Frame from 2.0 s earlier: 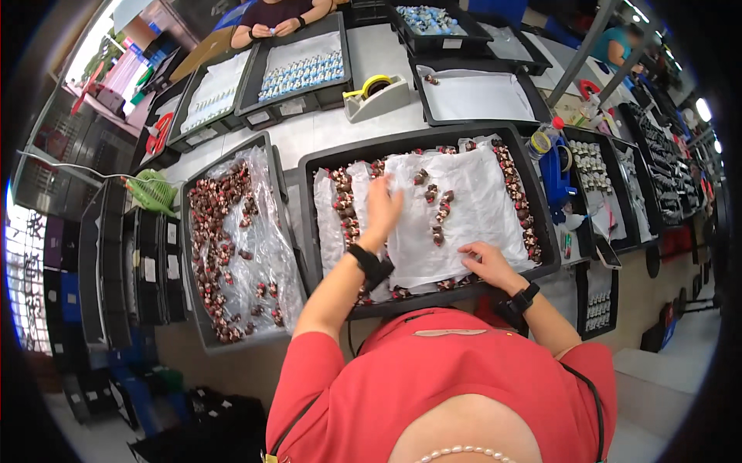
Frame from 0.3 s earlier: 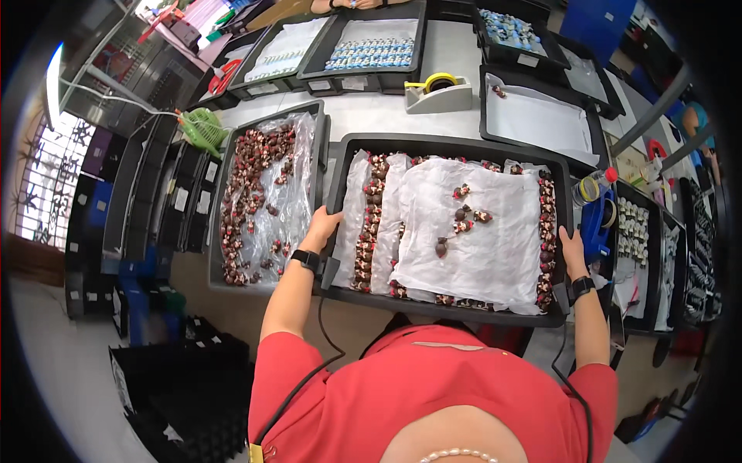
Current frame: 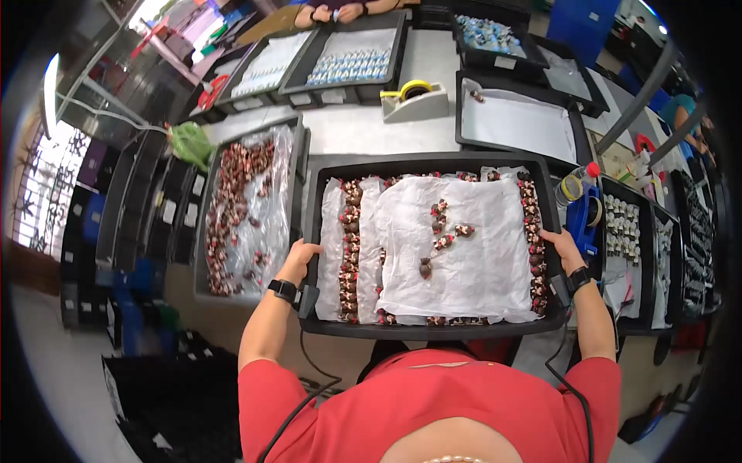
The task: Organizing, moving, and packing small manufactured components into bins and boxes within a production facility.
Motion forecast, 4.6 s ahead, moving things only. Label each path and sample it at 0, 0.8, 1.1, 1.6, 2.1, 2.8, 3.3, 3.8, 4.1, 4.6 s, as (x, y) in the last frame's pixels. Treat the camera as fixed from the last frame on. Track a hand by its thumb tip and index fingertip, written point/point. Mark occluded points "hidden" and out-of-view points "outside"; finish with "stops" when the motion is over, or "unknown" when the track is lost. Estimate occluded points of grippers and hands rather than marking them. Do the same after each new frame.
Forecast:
black tray of red-brown figurines layered with white paper: (431, 245) (421, 254) (417, 247) (389, 273) (381, 301) (385, 301) (390, 297) (391, 299) (387, 297) (393, 294)
left hand: (322, 247)/(319, 239) (338, 262)/(332, 256) (338, 271)/(335, 263) (335, 349)/(332, 347) (388, 402)/(380, 404) (394, 398)/(387, 402) (403, 402)/(398, 411) (468, 365)/(467, 362) (468, 356)/(460, 364) (466, 382)/(468, 380)
right hand: (543, 231)/(543, 228) (524, 205)/(520, 210) (530, 192)/(524, 199) (476, 163)/(463, 162) (373, 185)/(368, 189) (376, 186)/(377, 185) (379, 189)/(383, 189) (379, 184)/(384, 189) (384, 183)/(382, 187) (388, 196)/(388, 196)

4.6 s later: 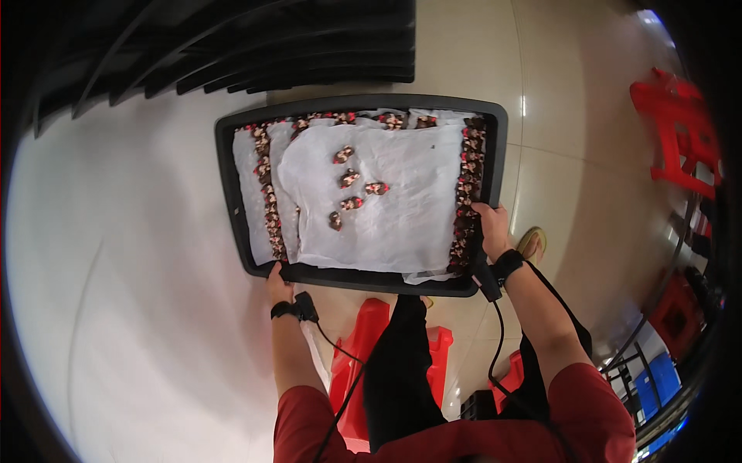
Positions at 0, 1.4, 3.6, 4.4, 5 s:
left hand: (277, 264)/(280, 264) (289, 272)/(293, 272) (292, 271)/(297, 269) (332, 276)/(338, 270) (335, 278)/(338, 271)
right hand: (475, 203)/(475, 201) (459, 210)/(464, 205) (465, 202)/(468, 196) (485, 172)/(465, 177) (453, 185)/(450, 187)

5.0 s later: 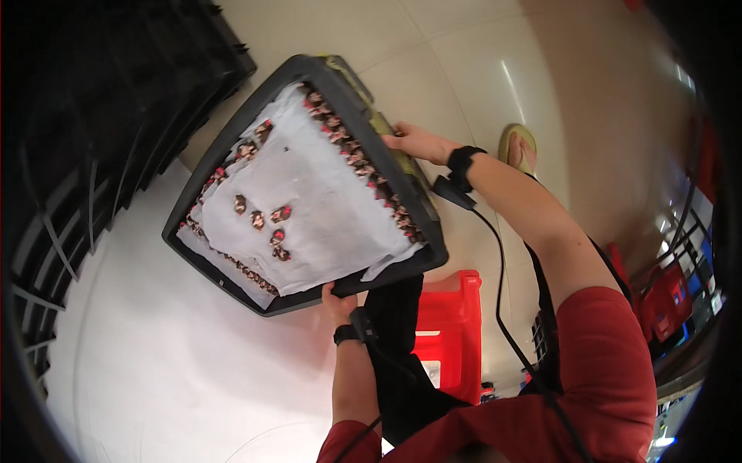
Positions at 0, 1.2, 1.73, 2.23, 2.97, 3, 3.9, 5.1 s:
black tray of red-brown figurines layered with white paper: (299, 190) (289, 217) (294, 216) (264, 191) (278, 200) (277, 199) (277, 192) (279, 226)
left hand: (331, 281)/(333, 271) (281, 295)/(286, 286) (287, 283)/(288, 279) (290, 271)/(288, 281) (297, 270)/(294, 278) (296, 270)/(293, 279) (314, 262)/(323, 258) (336, 274)/(342, 260)
right hand: (381, 138)/(390, 134) (397, 128)/(414, 121) (391, 102)/(393, 105) (375, 50)/(403, 42) (383, 67)/(403, 64) (381, 64)/(402, 61) (334, 42)/(344, 11) (288, 101)/(275, 54)

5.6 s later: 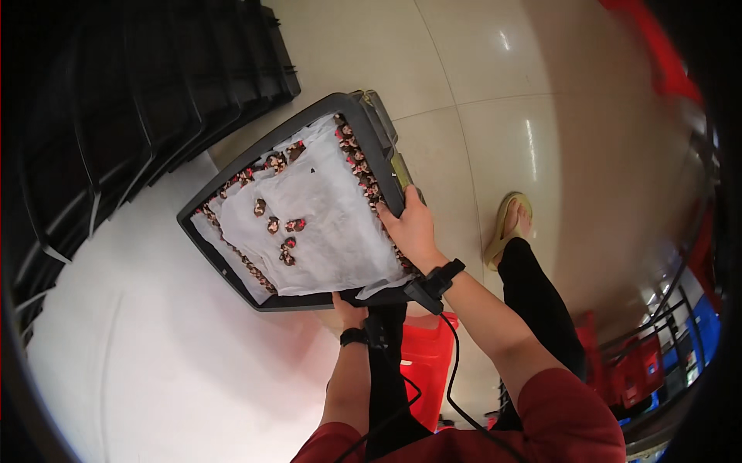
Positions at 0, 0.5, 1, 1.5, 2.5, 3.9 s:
black tray of red-brown figurines layered with white paper: (304, 208) (316, 201) (316, 199) (306, 197) (325, 210) (253, 261)
left hand: (346, 286)/(346, 279) (334, 294)/(343, 286) (335, 292)/(346, 284) (340, 291)/(348, 283) (336, 285)/(345, 276) (350, 279)/(355, 274)
right hand: (386, 205)/(403, 200) (386, 212)/(395, 200) (386, 218)/(393, 197) (392, 217)/(397, 202) (466, 211)/(453, 214) (403, 241)/(419, 207)

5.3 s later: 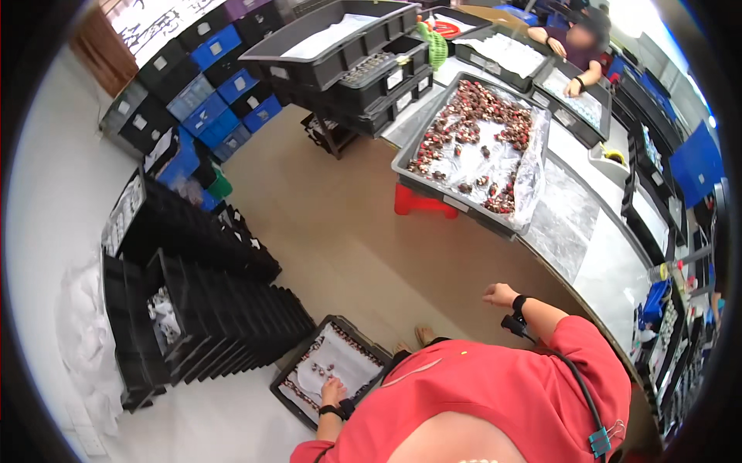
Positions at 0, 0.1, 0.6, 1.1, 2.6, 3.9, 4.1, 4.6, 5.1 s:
empty black tray with torn white paper liner: (330, 44) (330, 44) (330, 44) (330, 44) (341, 47) (357, 129) (400, 145) (520, 224) (566, 274)
left hand: (338, 377)/(338, 376) (336, 372)/(336, 370) (325, 294)/(326, 295) (283, 89)/(285, 107) (311, 30)/(314, 31) (274, 80)/(275, 80) (315, 74)/(316, 74) (477, 103)/(475, 104) (570, 184)/(571, 183)
right hand: (485, 303)/(487, 300) (490, 293)/(492, 289) (447, 267)/(445, 257) (453, 207)/(449, 200) (344, 52)/(363, 55) (361, 191)/(363, 199) (391, 209)/(391, 214) (490, 304)/(486, 300) (549, 354)/(542, 347)

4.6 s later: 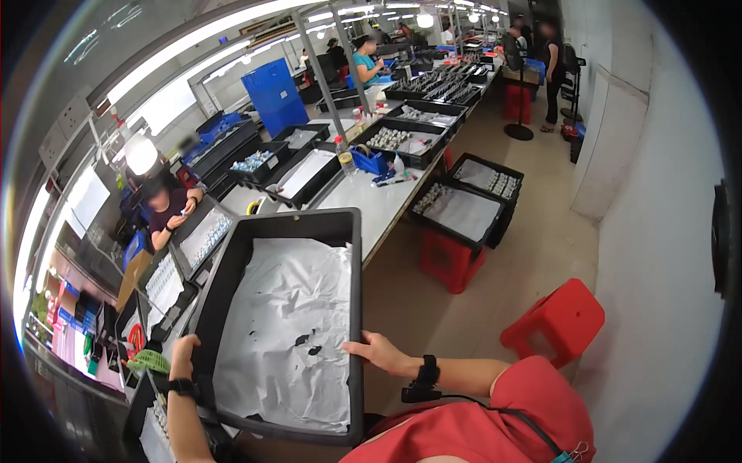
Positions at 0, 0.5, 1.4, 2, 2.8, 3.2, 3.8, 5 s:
empty black tray with torn white paper liner: (284, 324) (326, 276) (333, 243) (333, 229) stops
left hand: (195, 343)/(196, 345) (257, 268)/(257, 267) (273, 247)/(272, 244) unknown
right hand: (345, 345)/(346, 346) (384, 280)/(382, 285) (366, 267)/(370, 274) (451, 124)/(426, 160) (537, 133)/(521, 140) unknown

